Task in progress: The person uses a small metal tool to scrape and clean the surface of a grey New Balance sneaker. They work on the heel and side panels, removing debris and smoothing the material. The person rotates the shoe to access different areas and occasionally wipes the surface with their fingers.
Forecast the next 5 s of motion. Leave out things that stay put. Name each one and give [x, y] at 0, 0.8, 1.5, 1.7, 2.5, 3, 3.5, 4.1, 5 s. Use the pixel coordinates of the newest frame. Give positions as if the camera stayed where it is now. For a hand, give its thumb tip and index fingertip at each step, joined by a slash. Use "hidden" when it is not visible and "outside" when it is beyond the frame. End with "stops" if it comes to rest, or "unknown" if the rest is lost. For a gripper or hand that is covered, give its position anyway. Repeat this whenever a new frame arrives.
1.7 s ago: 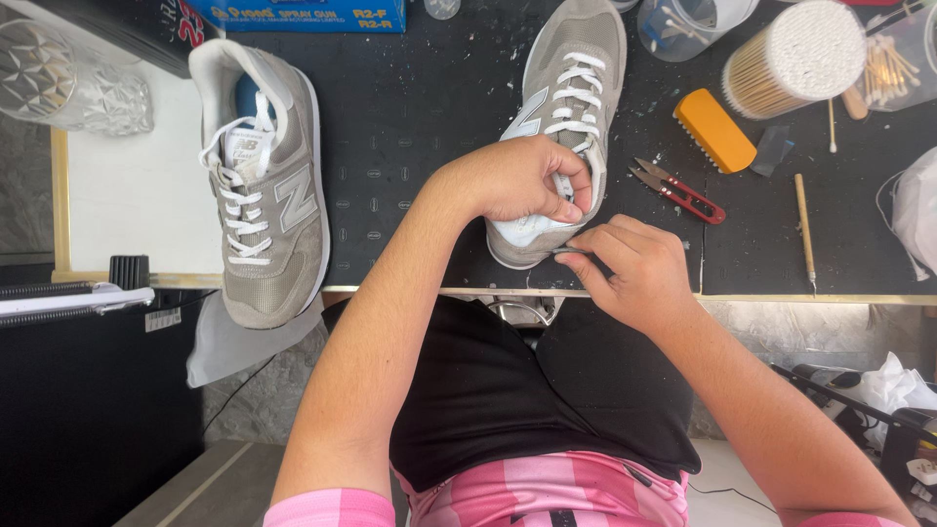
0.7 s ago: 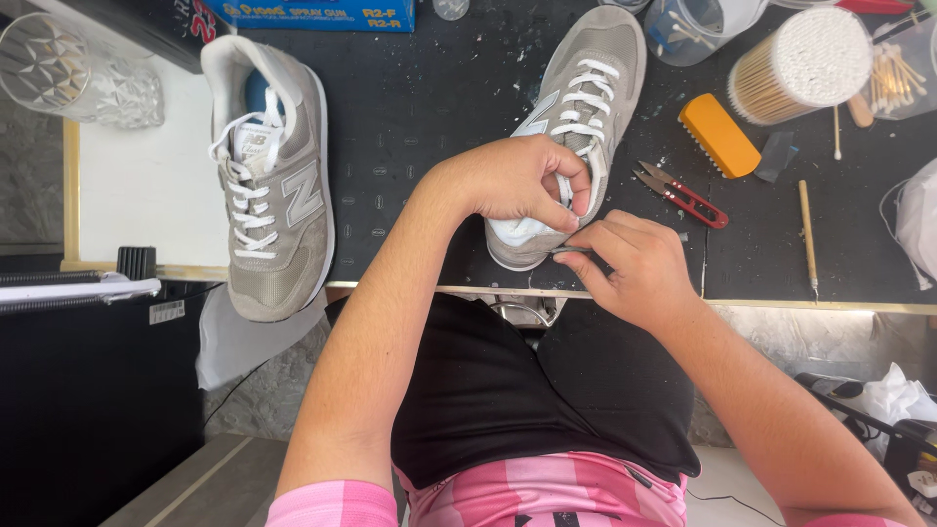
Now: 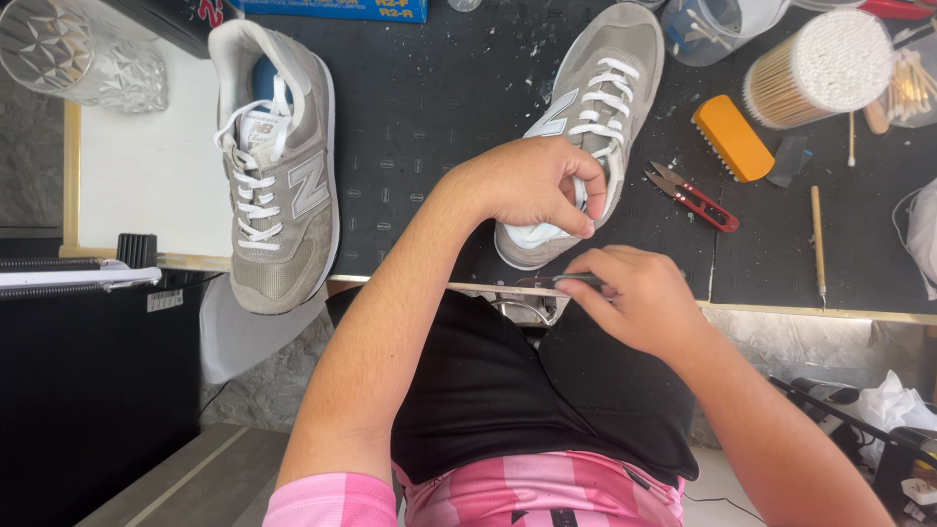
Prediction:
grey New Balance sneaker: [589, 129] [583, 137] [576, 141] [567, 147] [568, 146] [534, 148] [509, 125] [512, 127] [518, 122]
small metal file with reddish tip: [574, 278] [666, 230] [651, 237] [645, 237] [638, 239] [637, 235] [569, 206] [568, 212] [570, 225]
left hand: [584, 237]/[590, 216] [597, 235]/[604, 203] [623, 209]/[619, 197] [613, 210]/[610, 200] [605, 208]/[607, 199] [548, 213]/[554, 209] [523, 193]/[527, 179] [528, 194]/[534, 179] [531, 193]/[536, 176]
right hand: [563, 289]/[573, 277] [664, 260]/[681, 245] [652, 262]/[660, 251] [639, 263]/[649, 255] [638, 263]/[646, 258] [651, 243]/[655, 227] [587, 217]/[585, 199] [590, 225]/[585, 212] [592, 233]/[587, 223]

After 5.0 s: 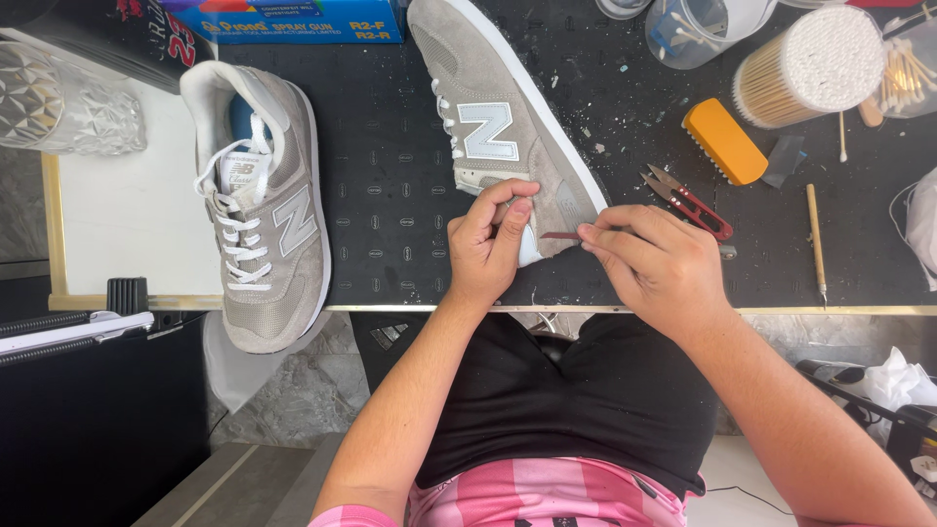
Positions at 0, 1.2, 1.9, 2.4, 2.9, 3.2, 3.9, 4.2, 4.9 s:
small metal file with reddish tip: [568, 236] [572, 243] [574, 242] [567, 252] stops
right hand: [591, 243]/[586, 233] [589, 250]/[589, 246] [593, 246]/[595, 244] [583, 257]/[587, 256] [585, 250]/[589, 249] [583, 256]/[589, 257] stops

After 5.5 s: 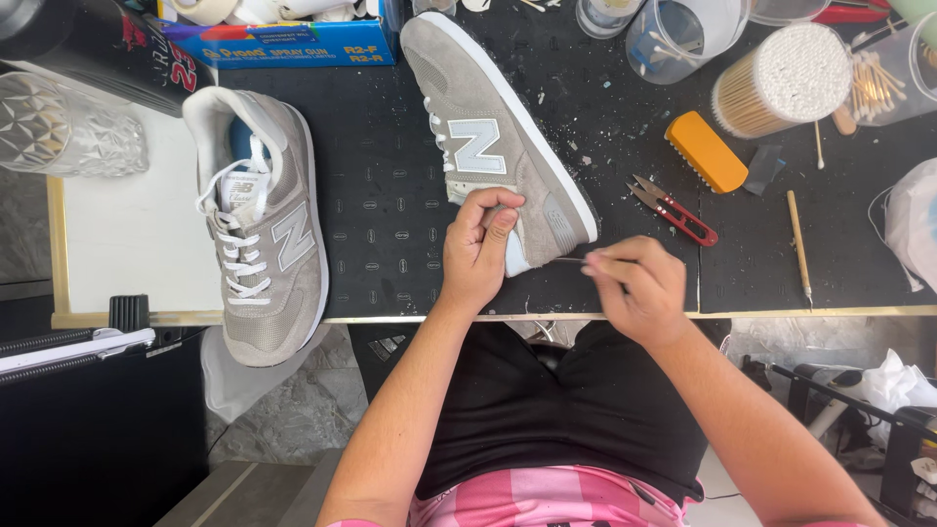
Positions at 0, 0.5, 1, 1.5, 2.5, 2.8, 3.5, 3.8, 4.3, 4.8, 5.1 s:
grey New Balance sneaker: [495, 142] [496, 143] [505, 162] [509, 156] [503, 148] [491, 156] [494, 153] stops
small metal file with reddish tip: [577, 261] [634, 233] [622, 225] [636, 225] [593, 242] [560, 244] [552, 239] [552, 238] [550, 254] [552, 245] [553, 245]
left hand: [513, 212]/[518, 203] [536, 256]/[495, 213] [534, 287]/[514, 243] [551, 236]/[526, 251] [513, 243]/[498, 256] [499, 226]/[500, 252] [506, 221]/[499, 259] [509, 220]/[503, 257] stops
right hand: [591, 261]/[600, 261] [634, 237]/[650, 229] [626, 236]/[632, 218] [639, 238]/[650, 218] [601, 261]/[595, 233] [584, 255]/[573, 235] [581, 256]/[563, 234] [581, 254]/[563, 234] [584, 260]/[562, 242] stops

